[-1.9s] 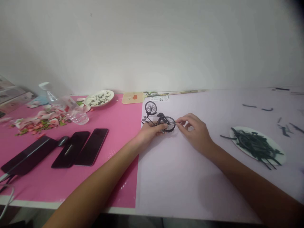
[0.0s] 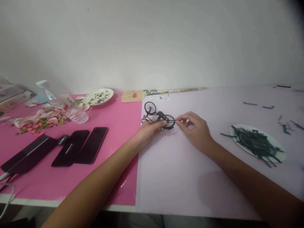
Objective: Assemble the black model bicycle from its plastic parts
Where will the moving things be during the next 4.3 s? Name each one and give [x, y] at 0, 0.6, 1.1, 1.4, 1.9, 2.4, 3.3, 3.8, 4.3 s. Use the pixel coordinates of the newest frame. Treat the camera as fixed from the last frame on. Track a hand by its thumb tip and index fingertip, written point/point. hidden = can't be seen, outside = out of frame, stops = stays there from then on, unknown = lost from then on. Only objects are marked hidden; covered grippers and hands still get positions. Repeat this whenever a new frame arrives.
right hand: [178, 121]/[177, 121] [178, 121]/[178, 121] [176, 124]/[175, 124] [175, 125]/[173, 125] [174, 127]/[172, 127] [177, 122]/[173, 122] [176, 124]/[171, 125] [176, 125]/[172, 124] [178, 123]/[179, 127]

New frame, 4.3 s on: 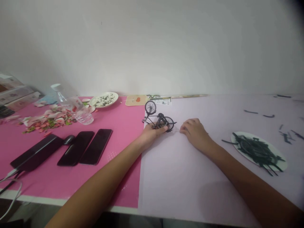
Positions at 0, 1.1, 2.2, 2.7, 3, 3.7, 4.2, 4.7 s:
left hand: [168, 127]/[167, 125] [171, 129]/[166, 125] [174, 132]/[170, 127] [174, 136]/[171, 129] [175, 135]/[172, 129] [169, 127]/[164, 123] [171, 129]/[166, 124] [171, 129]/[167, 125]
right hand: [180, 128]/[181, 132] [176, 128]/[174, 130] [176, 129]/[175, 127] [177, 129]/[177, 128] [177, 128]/[176, 128] [177, 128]/[177, 126] [175, 131]/[174, 129] [175, 130]/[175, 129]

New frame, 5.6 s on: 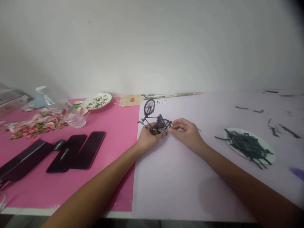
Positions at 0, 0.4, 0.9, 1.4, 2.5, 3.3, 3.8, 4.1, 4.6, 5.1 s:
black model bicycle: [155, 118] [156, 119] [158, 119] [156, 118] [139, 110] [138, 110] [136, 110] [134, 110] [137, 110] [144, 113]
left hand: [168, 133]/[165, 128] [169, 132]/[165, 130] [169, 135]/[166, 128] [169, 134]/[165, 127] [153, 119]/[148, 117] [151, 119]/[146, 116] [150, 119]/[145, 116] [148, 118]/[143, 116] [150, 120]/[145, 116] [157, 124]/[152, 120]
right hand: [169, 129]/[173, 125] [168, 131]/[175, 129] [168, 131]/[170, 126] [173, 123]/[173, 124] [206, 104]/[201, 109] [172, 127]/[169, 124] [152, 140]/[148, 133] [148, 134]/[147, 135] [153, 129]/[153, 130] [161, 121]/[160, 121]

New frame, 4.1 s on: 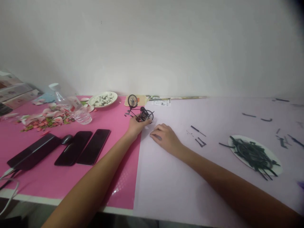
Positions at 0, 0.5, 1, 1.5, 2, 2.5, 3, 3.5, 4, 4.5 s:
black model bicycle: [139, 110] [142, 110] [149, 114] [152, 115] [153, 116] [155, 118] [154, 117] [155, 118] [155, 119] [156, 121]
left hand: [152, 120]/[148, 117] [155, 121]/[150, 117] [161, 126]/[156, 122] [162, 129]/[158, 124] [162, 129]/[159, 124] stops
right hand: [151, 135]/[150, 136] [157, 131]/[157, 132] [166, 124]/[164, 124] [164, 125]/[161, 125] [164, 124]/[163, 124] [164, 124]/[165, 125] stops

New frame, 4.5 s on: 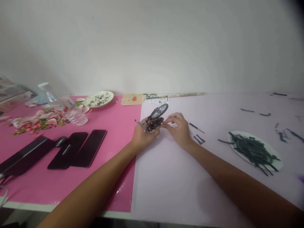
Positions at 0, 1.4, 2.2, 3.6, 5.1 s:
black model bicycle: [154, 119] [151, 117] [145, 113] stops
small black screwdriver: [197, 128] [177, 117] [164, 123] stops
left hand: [159, 128]/[158, 121] [158, 126]/[158, 121] [156, 122]/[152, 120] stops
right hand: [161, 124]/[163, 124] [178, 118]/[174, 119] [165, 126]/[165, 125] [164, 126]/[161, 125] [164, 124]/[164, 123]

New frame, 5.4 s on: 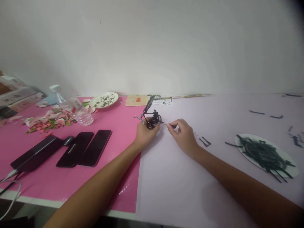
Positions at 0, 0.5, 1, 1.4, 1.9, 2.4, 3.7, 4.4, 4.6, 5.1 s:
right hand: [168, 125]/[171, 128] [168, 126]/[171, 131] [168, 128]/[169, 127] [169, 126]/[171, 129] [169, 125]/[175, 131] [168, 130]/[168, 129] [168, 127]/[172, 133] [168, 128]/[170, 130] [168, 128]/[172, 132] [170, 127]/[177, 135]

